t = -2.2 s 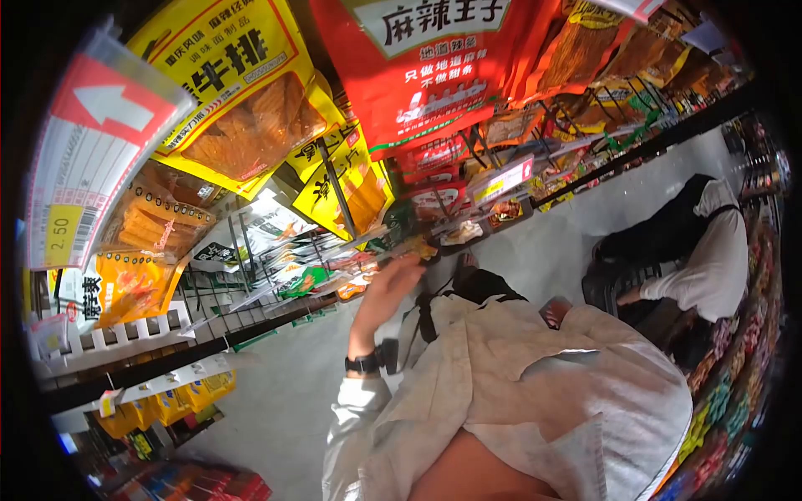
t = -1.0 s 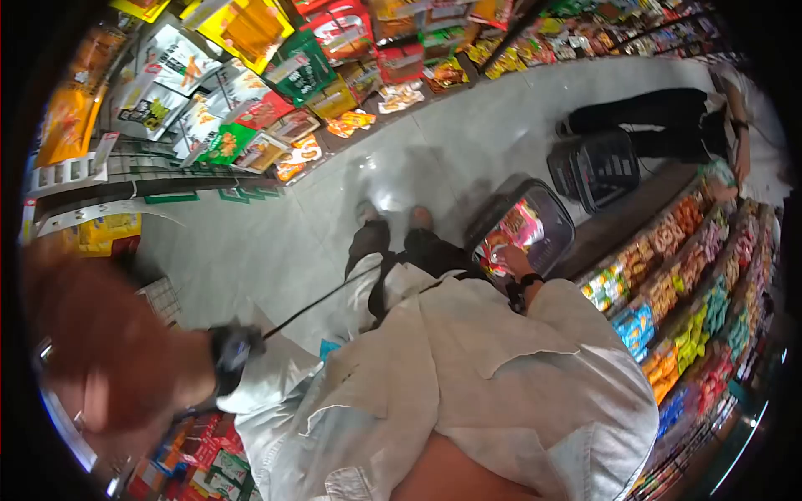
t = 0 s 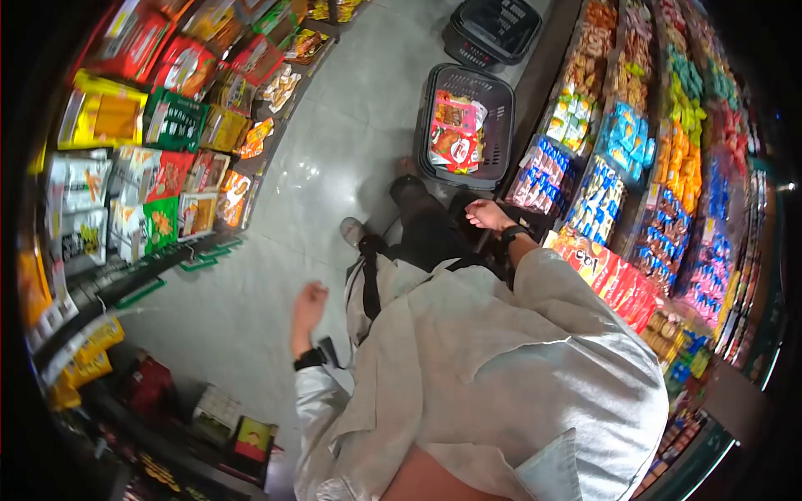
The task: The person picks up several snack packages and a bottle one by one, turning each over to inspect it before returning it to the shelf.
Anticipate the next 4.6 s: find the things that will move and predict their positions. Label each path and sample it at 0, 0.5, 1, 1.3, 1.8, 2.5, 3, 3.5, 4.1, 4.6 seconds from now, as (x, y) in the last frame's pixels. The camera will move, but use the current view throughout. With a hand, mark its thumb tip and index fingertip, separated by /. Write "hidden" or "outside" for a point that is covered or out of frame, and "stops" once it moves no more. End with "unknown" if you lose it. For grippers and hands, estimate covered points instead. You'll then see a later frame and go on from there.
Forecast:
red snack packet with white oval label: (454, 149) (454, 149) (454, 149) (454, 149) (454, 149) (454, 149) (454, 143) (473, 136) (255, 109) (198, 154)
left hand: (323, 291)/(317, 284) (346, 317)/(346, 318) (327, 246)/(331, 247) (316, 201)/(316, 202) (284, 149)/(287, 154) (259, 219)/(257, 227) (293, 217)/(293, 229) (262, 241)/(268, 244) (192, 262)/(197, 258) (179, 173)/(182, 166)
right hand: (467, 208)/(466, 209) (466, 160)/(465, 164) (489, 167)/(488, 171) (501, 158)/(496, 161) (466, 172)/(461, 177) (448, 139)/(444, 141) (447, 134)/(443, 132) (466, 136)/(468, 136) (277, 123)/(275, 124) (235, 142)/(233, 145)

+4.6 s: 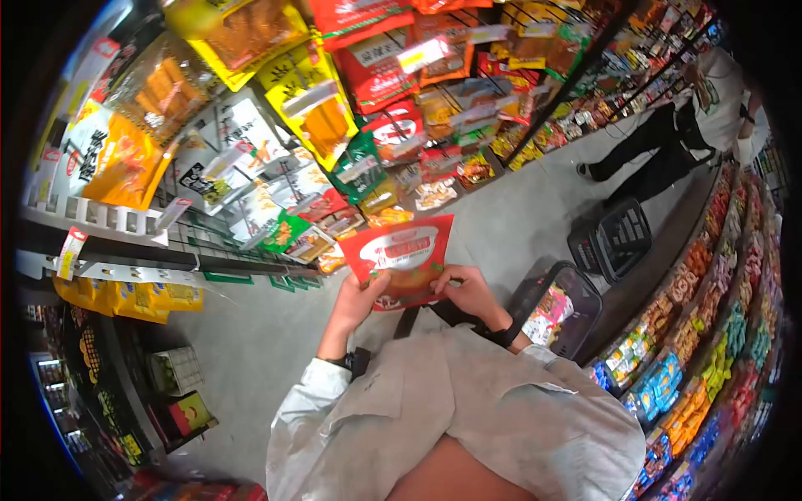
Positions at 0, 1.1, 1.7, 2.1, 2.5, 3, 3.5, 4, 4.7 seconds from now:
red snack packet with white oval label: (400, 262) (499, 267) (432, 292) (413, 249) (395, 208) (402, 168) (404, 157) (404, 162) (391, 144)
left hand: (388, 277)/(388, 267) (496, 279)/(495, 272) (416, 299)/(418, 294) (382, 258)/(387, 256) (382, 210)/(380, 214) (390, 175)/(391, 177) (389, 167)/(391, 169) (389, 167)/(393, 170) (391, 242)/(394, 247)
right hand: (441, 286)/(439, 289) (532, 283)/(540, 280) (474, 300)/(473, 300) (461, 265)/(455, 257) (474, 166)/(469, 162) (478, 134)/(472, 133) (478, 132)/(474, 130) (488, 152)/(485, 151) (533, 255)/(529, 254)

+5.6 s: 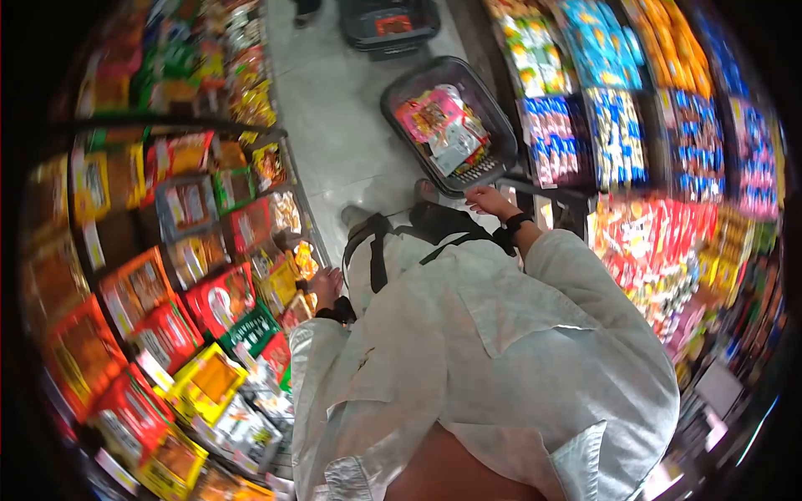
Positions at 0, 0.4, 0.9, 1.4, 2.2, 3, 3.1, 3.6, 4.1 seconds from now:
white Weilong spicy strip packet: (454, 147) (454, 147) (454, 147) (455, 147) (510, 158) (423, 371) (409, 402) (375, 400) (406, 437)
left hand: (326, 269)/(332, 265) (361, 174)/(362, 177) (435, 124)/(431, 124) (455, 143)/(463, 138) (510, 132)/(510, 133) (417, 331)/(427, 332) (426, 361)/(440, 355) (379, 414)/(386, 417) (416, 453)/(414, 452)
right hand: (465, 195)/(465, 197) (493, 248)/(488, 247) (425, 221)/(440, 230) (419, 214)/(447, 225) (453, 211)/(456, 210) (415, 408)/(424, 407) (400, 427)/(410, 429) (361, 431)/(363, 425) (400, 456)/(397, 455)

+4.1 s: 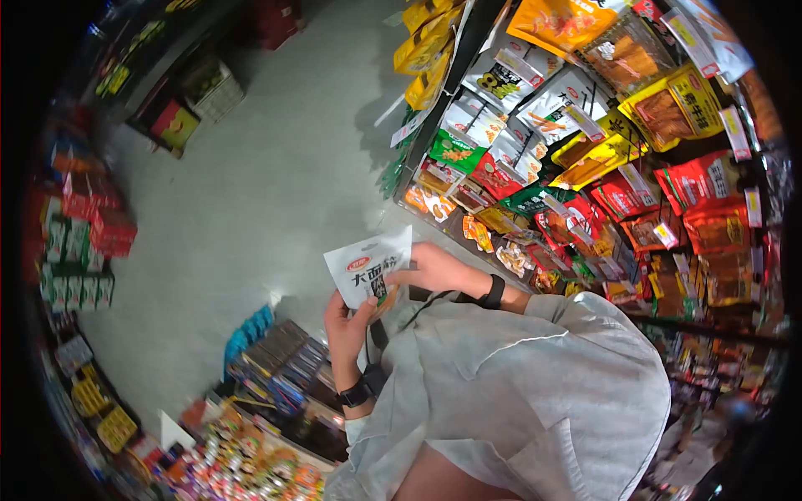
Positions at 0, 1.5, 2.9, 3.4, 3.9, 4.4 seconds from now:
white Weilong spicy strip packet: (372, 272) (545, 158) (560, 121) (552, 120) (563, 113) (552, 108)
left hand: (372, 298)/(364, 284) (549, 160)/(546, 154) (554, 117)/(551, 118) (548, 116)/(545, 113) (554, 118)/(553, 115) (468, 190)/(465, 193)
right hand: (392, 279)/(384, 263) (557, 170)/(553, 164) (567, 138)/(579, 136) (537, 266)/(534, 267) (447, 354)/(442, 351) (448, 346)/(445, 346)

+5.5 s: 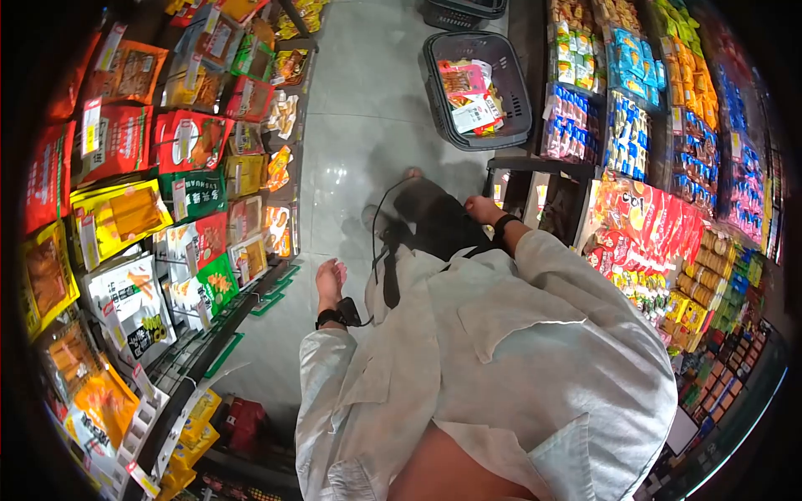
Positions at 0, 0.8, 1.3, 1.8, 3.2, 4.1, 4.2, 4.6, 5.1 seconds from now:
white Weilong spicy strip packet: (475, 115) (475, 115) (464, 119) (475, 72) (242, 324) (208, 288) (201, 282) (175, 240) (224, 319)
left hand: (330, 262)/(334, 258) (377, 312)/(380, 319) (385, 290)/(395, 299) (382, 279)/(382, 281) (251, 334)/(245, 322) (213, 286)/(214, 282) (202, 281)/(204, 277) (166, 252)/(178, 250) (225, 336)/(232, 326)
right hand: (467, 207)/(466, 208) (486, 115)/(489, 120) (479, 120)/(482, 122) (485, 80)/(488, 82) (245, 311)/(229, 298) (194, 285)/(203, 286) (189, 279)/(195, 280) (169, 241)/(172, 243) (219, 325)/(224, 324)

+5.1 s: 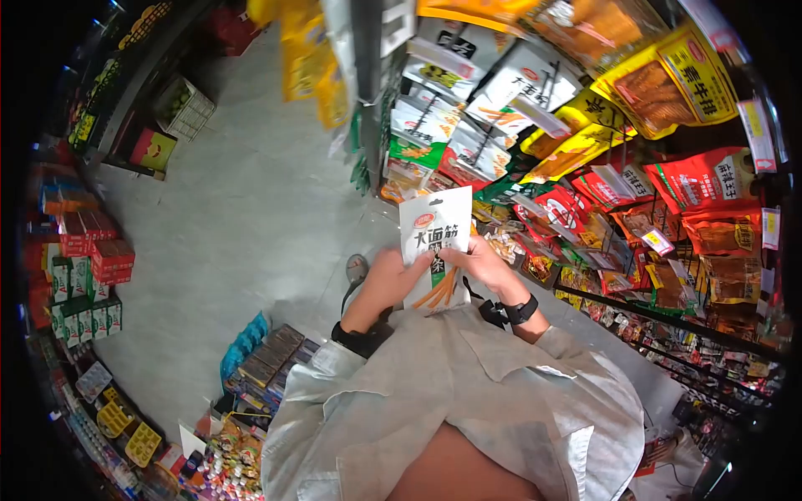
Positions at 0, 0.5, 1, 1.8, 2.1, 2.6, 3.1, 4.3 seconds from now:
white Weilong spicy strip packet: (437, 248) (381, 266) (433, 272) (539, 318) (553, 330) (547, 323) (449, 242) (503, 148)
left hand: (430, 256)/(426, 254) (357, 301)/(369, 291) (407, 314)/(417, 304) (521, 360)/(525, 345) (534, 371)/(540, 355) (532, 359)/(531, 345) (434, 284)/(438, 272) (481, 176)/(480, 154)
right hand: (442, 253)/(434, 246) (385, 271)/(386, 263) (424, 326)/(425, 314) (534, 363)/(528, 353) (543, 363)/(538, 353) (530, 358)/(525, 347) (452, 290)/(443, 278) (521, 176)/(517, 162)

